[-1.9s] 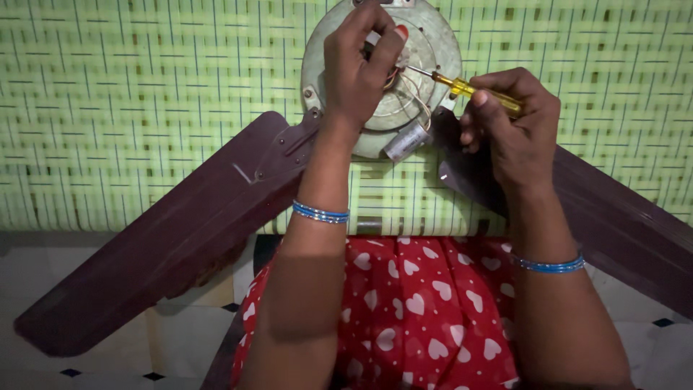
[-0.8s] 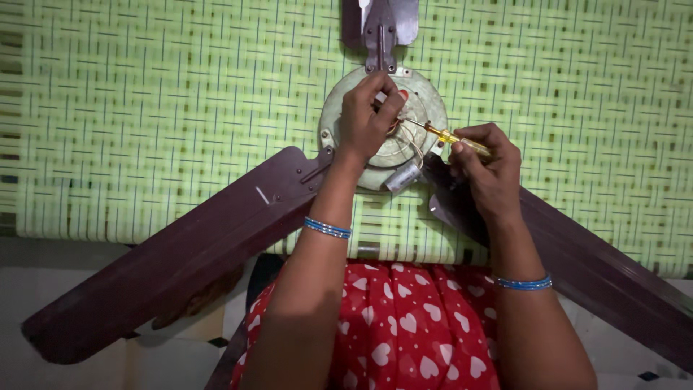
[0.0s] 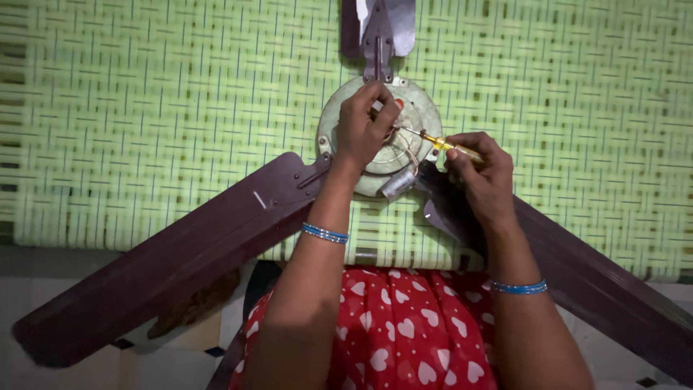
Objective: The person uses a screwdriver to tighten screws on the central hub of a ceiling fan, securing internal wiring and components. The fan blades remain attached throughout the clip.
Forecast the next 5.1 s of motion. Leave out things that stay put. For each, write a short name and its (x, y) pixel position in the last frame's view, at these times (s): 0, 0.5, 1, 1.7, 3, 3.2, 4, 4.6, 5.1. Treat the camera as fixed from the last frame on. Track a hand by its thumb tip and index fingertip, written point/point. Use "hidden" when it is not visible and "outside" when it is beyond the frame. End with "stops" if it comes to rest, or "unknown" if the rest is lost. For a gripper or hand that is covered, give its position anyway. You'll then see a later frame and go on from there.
left hand: (397, 102)/(387, 109) (406, 122)/(393, 99) (407, 146)/(396, 106) (391, 142)/(396, 115) (401, 140)/(396, 111) (399, 137)/(398, 108) (397, 131)/(401, 105) (397, 129)/(401, 103) (402, 133)/(403, 108)
right hand: (450, 150)/(449, 142) (456, 151)/(456, 141) (442, 150)/(444, 135) (451, 150)/(448, 144) (444, 150)/(444, 142) (441, 152)/(446, 140) stops

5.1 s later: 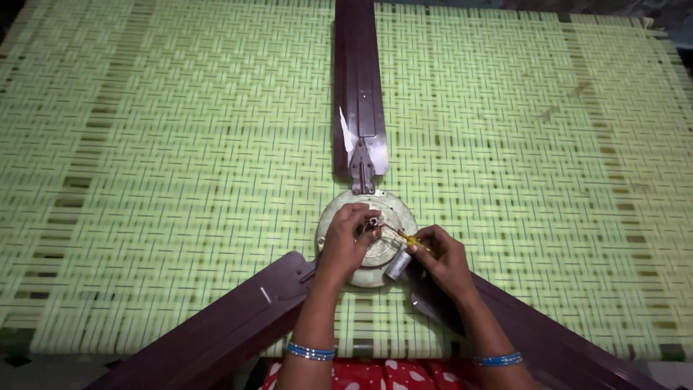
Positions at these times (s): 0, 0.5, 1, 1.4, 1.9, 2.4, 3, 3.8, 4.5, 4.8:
yellow-handled screwdriver: (410, 239) (412, 241) (412, 240) (410, 239) (402, 242) (403, 243) (401, 241) (408, 239) (414, 239) (421, 229)
right hand: (411, 249)/(414, 241) (411, 249)/(415, 242) (411, 247)/(412, 237) (409, 247)/(411, 235) (406, 244)/(399, 245) (401, 251)/(403, 237) (404, 246)/(404, 237) (414, 237)/(414, 243) (420, 244)/(417, 238) (428, 234)/(424, 232)

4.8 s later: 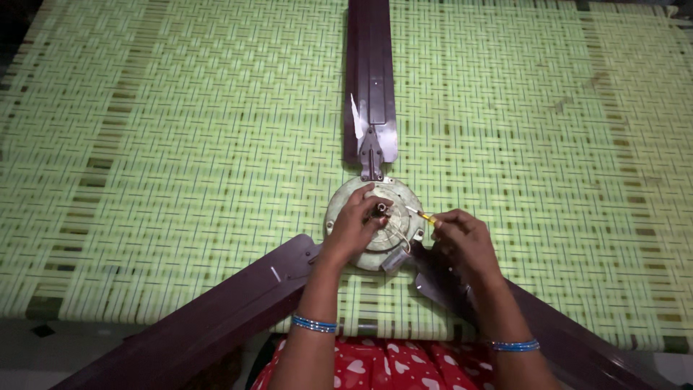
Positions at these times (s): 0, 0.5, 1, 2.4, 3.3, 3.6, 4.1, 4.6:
yellow-handled screwdriver: (431, 219) (429, 222) (427, 223) (430, 220) (425, 227) (427, 227) (424, 229) (421, 232)
right hand: (438, 224)/(434, 222) (431, 230)/(428, 219) (431, 231)/(427, 219) (439, 223)/(433, 222) (429, 233)/(427, 226) (431, 232)/(430, 226) (428, 237)/(429, 228) (425, 237)/(423, 233)

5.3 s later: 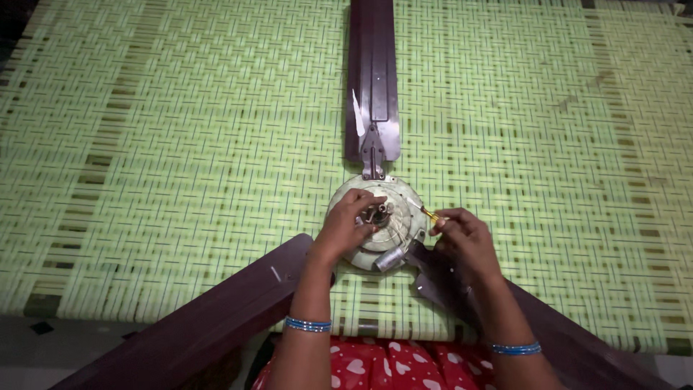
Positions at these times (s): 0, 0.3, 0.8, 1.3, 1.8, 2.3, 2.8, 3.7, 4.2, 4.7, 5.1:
yellow-handled screwdriver: (433, 218) (417, 236) (417, 237) (416, 239) (416, 240) (416, 241) (409, 235) (408, 243) (412, 242) (408, 239) (415, 236)
silver cylindrical capacitor: (390, 259) (389, 258) (392, 262) (397, 253) (394, 241) (393, 237) (390, 234) (387, 237) (389, 236) (387, 234) (396, 226)
left hand: (375, 230)/(384, 200) (371, 230)/(379, 191) (366, 222)/(375, 188) (364, 222)/(368, 200) (362, 230)/(367, 208) (365, 235)/(368, 218) (369, 239)/(376, 219) (369, 238)/(375, 220) (374, 238)/(374, 222) (376, 241)/(374, 225) (382, 246)/(377, 229)
right hand: (440, 224)/(437, 213) (401, 244)/(404, 228) (397, 277)/(399, 250) (400, 266)/(402, 241) (395, 255)/(402, 228) (394, 251)/(399, 227) (389, 246)/(405, 231) (388, 243)/(400, 243) (390, 239)/(395, 237) (387, 236)/(393, 234) (400, 231)/(409, 222)

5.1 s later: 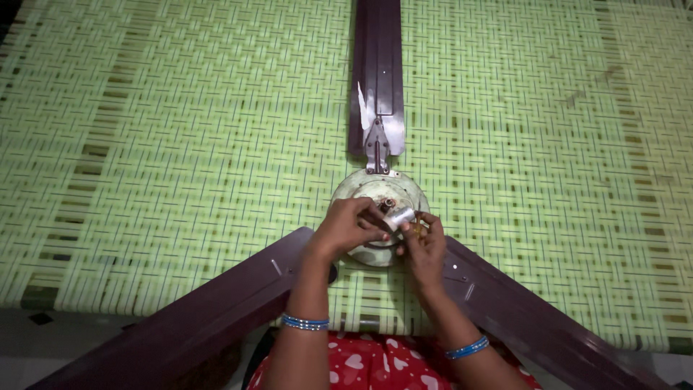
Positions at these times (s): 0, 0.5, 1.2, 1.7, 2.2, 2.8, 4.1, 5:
silver cylindrical capacitor: (400, 218) (397, 219) (380, 229) (377, 231) (377, 233) (383, 234) (389, 231) (370, 222)
left hand: (384, 238)/(379, 221) (388, 234)/(378, 220) (384, 246)/(383, 218) (370, 244)/(376, 213) (370, 254)/(389, 192) (376, 255)/(385, 200) (388, 249)/(390, 199) (375, 235)/(366, 214)
right hand: (403, 223)/(412, 214) (406, 224)/(413, 217) (404, 228)/(404, 226) (396, 232)/(401, 209) (393, 237)/(404, 207) (399, 234)/(399, 211) (400, 237)/(401, 206) (399, 235)/(400, 214)

